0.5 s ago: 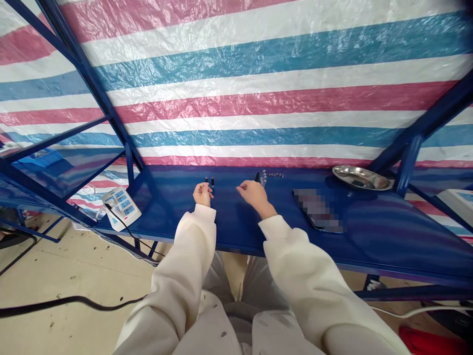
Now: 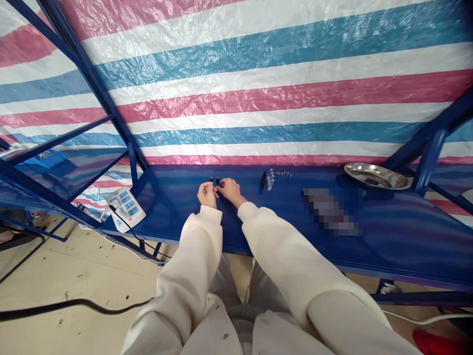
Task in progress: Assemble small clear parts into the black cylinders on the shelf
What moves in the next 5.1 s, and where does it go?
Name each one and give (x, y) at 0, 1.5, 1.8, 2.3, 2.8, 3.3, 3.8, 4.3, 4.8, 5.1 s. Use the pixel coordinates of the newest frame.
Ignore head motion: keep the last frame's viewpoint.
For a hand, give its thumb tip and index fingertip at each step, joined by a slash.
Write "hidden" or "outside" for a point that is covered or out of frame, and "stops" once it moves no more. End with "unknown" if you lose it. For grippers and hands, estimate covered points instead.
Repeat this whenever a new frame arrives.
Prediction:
black cylinder: (217, 181) (248, 176) (245, 178) (239, 177) (256, 186) (263, 187) (262, 189) hidden hidden hidden
black cylinder: (211, 179) (211, 179) (211, 179) (211, 179) (211, 179) (211, 179) (211, 179) (216, 179) (222, 178) (237, 179)
small clear part: hidden (254, 176) (249, 179) (249, 183) (271, 186) (270, 188) (270, 189) hidden hidden hidden
small clear part: hidden (212, 186) (212, 186) (212, 186) (212, 186) (212, 186) (212, 186) (219, 182) (227, 179) (241, 180)
left hand: (211, 180)/(212, 185) (244, 177)/(242, 174) (241, 177)/(238, 174) (242, 176)/(237, 176) (259, 188)/(259, 187) (263, 190)/(262, 189) (262, 192)/(259, 190) (213, 181)/(208, 169) (221, 176)/(222, 176) (239, 178)/(236, 177)
right hand: (217, 187)/(220, 185) (254, 176)/(251, 177) (250, 179)/(249, 181) (255, 189)/(253, 189) (271, 190)/(270, 190) (268, 191)/(269, 192) (268, 191)/(269, 191) (263, 192)/(269, 195) (239, 185)/(240, 184) (244, 175)/(243, 186)

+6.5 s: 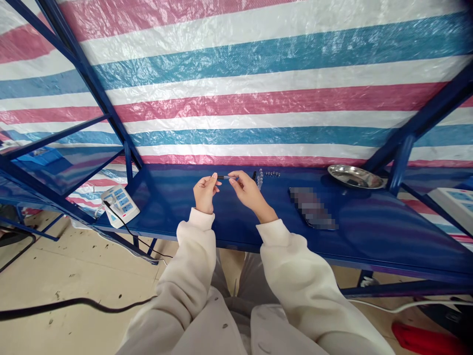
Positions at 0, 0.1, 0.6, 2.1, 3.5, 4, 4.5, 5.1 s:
black cylinder: (220, 177) (221, 178) (239, 186) (250, 186) (229, 186) stops
small clear part: (226, 177) (227, 178) (257, 191) (257, 193) (239, 188) (239, 187) (236, 186) hidden
left hand: (216, 172)/(216, 180) (217, 173)/(217, 179) (245, 189)/(244, 186) (249, 191)/(252, 186) (226, 186)/(222, 186) (226, 185)/(223, 185) stops
right hand: (231, 179)/(227, 177) (230, 181)/(227, 179) (256, 194)/(255, 194) (257, 195)/(258, 194) (241, 192)/(241, 192) (242, 191)/(241, 190) (241, 188)/(240, 187) (231, 190)/(232, 190)

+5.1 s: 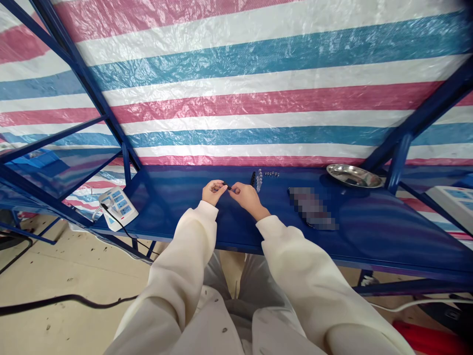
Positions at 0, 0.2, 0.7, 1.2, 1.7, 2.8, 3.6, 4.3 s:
black cylinder: hidden hidden hidden hidden hidden (251, 183) (237, 185) (239, 186)
black cylinder: (228, 187) (225, 185) (221, 182) (196, 181) stops
small clear part: hidden hidden hidden hidden hidden (258, 187) (255, 188) (246, 187)
left hand: (227, 186)/(223, 183) (227, 186)/(223, 181) (226, 187)/(225, 189) (199, 185)/(198, 185) (200, 187)/(199, 188) (247, 196)/(254, 182) (235, 185)/(234, 184) (236, 186)/(236, 184)
right hand: (231, 191)/(231, 191) (228, 191)/(230, 192) (228, 192)/(226, 189) (254, 177)/(252, 174) (268, 188)/(269, 183) (258, 194)/(260, 193) (255, 192)/(255, 193) (249, 192)/(249, 195)

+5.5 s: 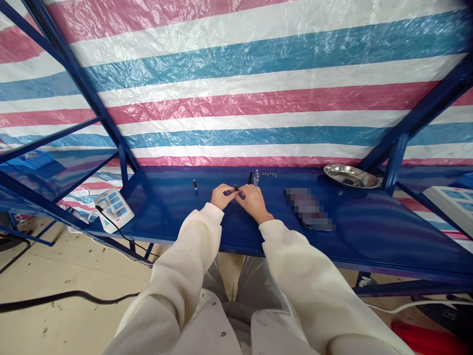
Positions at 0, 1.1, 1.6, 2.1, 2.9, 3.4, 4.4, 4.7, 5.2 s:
black cylinder: (236, 188) (200, 184) stops
black cylinder: hidden hidden hidden (249, 185) (248, 184) (228, 185) stops
small clear part: hidden hidden hidden (255, 185) (255, 185) (255, 186) (234, 183) (235, 187) (235, 189)
left hand: (238, 193)/(237, 192) (202, 188)/(201, 188) (203, 188)/(202, 189) (215, 189)/(213, 192) (245, 187)/(245, 186) (226, 186)/(225, 185) stops
right hand: (237, 193)/(239, 195) (238, 195)/(236, 195) (259, 186)/(257, 188) (257, 191)/(259, 190) (255, 190)/(257, 190) (254, 189)/(256, 189) (238, 190)/(238, 190) (238, 193)/(239, 194) (239, 194)/(239, 195)

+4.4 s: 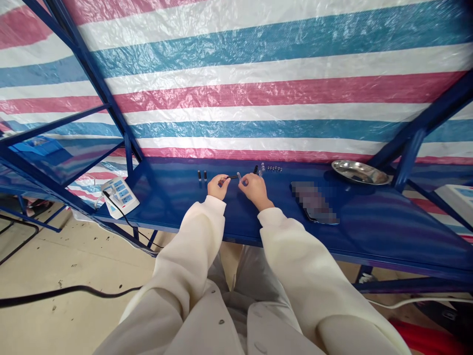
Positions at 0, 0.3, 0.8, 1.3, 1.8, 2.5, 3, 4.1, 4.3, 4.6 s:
black cylinder: (230, 178) (231, 178) (232, 178) (236, 182) (235, 178) (210, 175) stops
black cylinder: hidden hidden hidden hidden hidden hidden hidden (255, 173) (254, 174) (244, 174)
small clear part: (239, 176) (239, 179) (239, 181) (240, 183) hidden hidden hidden (210, 179) stops
left hand: (229, 179)/(228, 178) (229, 178)/(228, 177) (230, 177)/(228, 177) (235, 183)/(234, 181) (240, 183)/(238, 184) (212, 179)/(211, 180) (212, 179)/(211, 180) (250, 180)/(256, 170) (251, 177)/(253, 175) (244, 175)/(244, 175)
right hand: (242, 182)/(242, 183) (242, 185)/(242, 186) (243, 186)/(243, 187) (242, 185)/(241, 186) (239, 183)/(240, 186) (239, 184)/(237, 184) (251, 179)/(250, 181) (259, 185)/(258, 184) (259, 186)/(258, 183) (256, 185)/(256, 179)

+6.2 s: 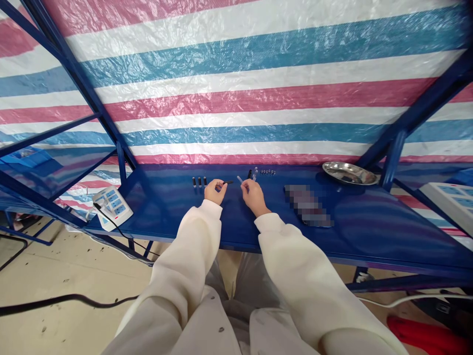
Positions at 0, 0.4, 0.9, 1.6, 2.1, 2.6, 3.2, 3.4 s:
black cylinder: (227, 183) (226, 182) (225, 182) (232, 185) (233, 187) (213, 177) (210, 180) (209, 180)
small clear part: (240, 179) (237, 181) (237, 181) (237, 185) (224, 183) (213, 181) (210, 185) (210, 185)
left hand: (226, 184)/(224, 184) (225, 184)/(223, 184) (224, 182)/(222, 183) (231, 186)/(228, 186) (233, 186)/(232, 186) (215, 175)/(212, 175) (209, 177)/(209, 178) (212, 177)/(208, 177)

